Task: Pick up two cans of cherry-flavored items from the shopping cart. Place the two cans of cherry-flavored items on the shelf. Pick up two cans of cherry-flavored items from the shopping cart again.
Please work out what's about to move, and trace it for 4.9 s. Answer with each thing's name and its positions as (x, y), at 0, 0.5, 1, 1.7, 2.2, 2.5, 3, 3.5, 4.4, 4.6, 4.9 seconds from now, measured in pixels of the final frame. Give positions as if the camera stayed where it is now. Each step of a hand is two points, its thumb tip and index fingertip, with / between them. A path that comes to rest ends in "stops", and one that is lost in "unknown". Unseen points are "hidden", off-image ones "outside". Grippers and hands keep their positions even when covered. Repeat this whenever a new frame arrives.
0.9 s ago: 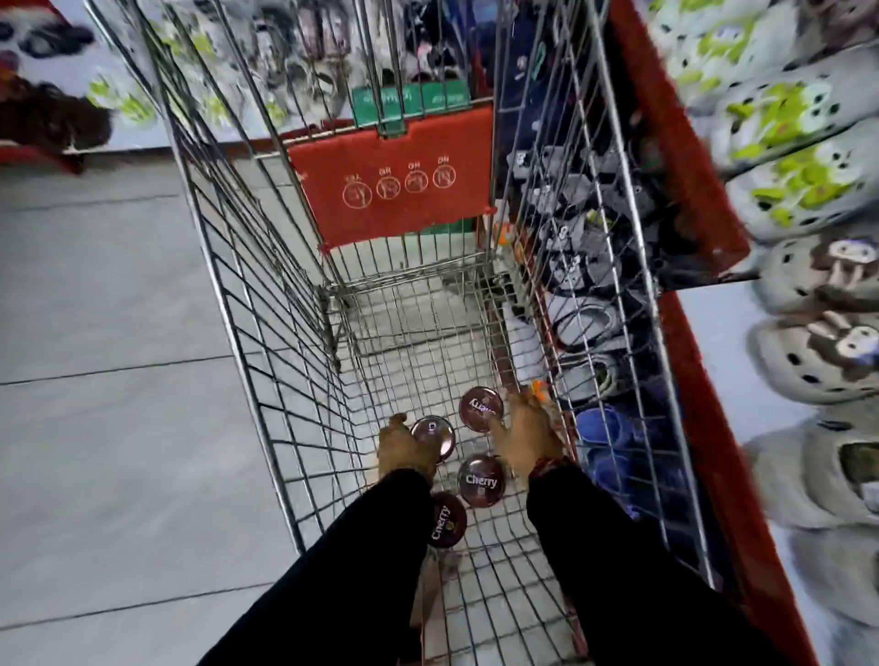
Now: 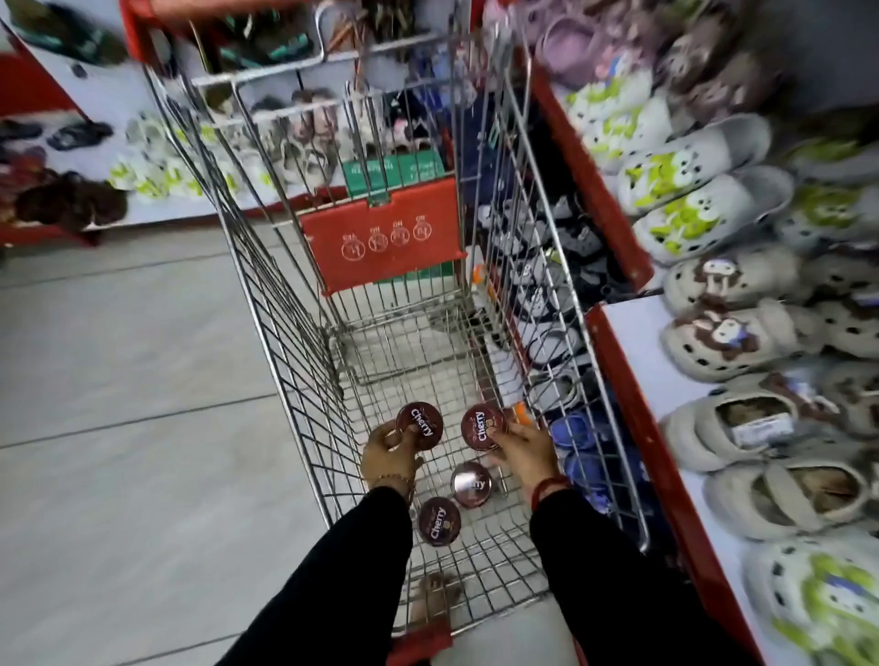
round maroon Cherry tin: (420, 424) (493, 418) hidden hidden hidden hidden hidden hidden hidden hidden hidden
round maroon Cherry tin: (483, 426) (635, 414) hidden hidden hidden hidden hidden hidden hidden hidden hidden
left hand: (417, 427)/(400, 427) (477, 435)/(444, 410) unknown
right hand: (488, 434)/(495, 427) (671, 460)/(656, 457) unknown

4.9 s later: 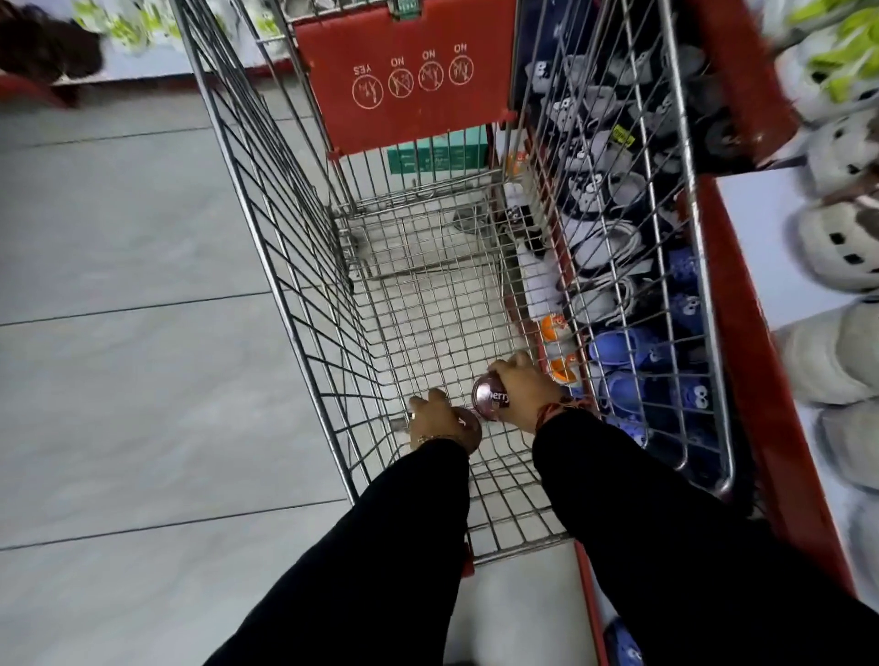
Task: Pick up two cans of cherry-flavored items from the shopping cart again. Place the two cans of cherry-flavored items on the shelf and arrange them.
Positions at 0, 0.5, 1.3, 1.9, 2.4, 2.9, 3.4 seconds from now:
round maroon Cherry tin: (461, 430) (452, 392) hidden hidden hidden hidden hidden
round maroon Cherry tin: (493, 395) (527, 383) hidden hidden hidden hidden hidden
left hand: (469, 415)/(442, 402) (449, 386)/(439, 398) unknown
right hand: (495, 415)/(495, 373) (538, 379)/(546, 359) unknown

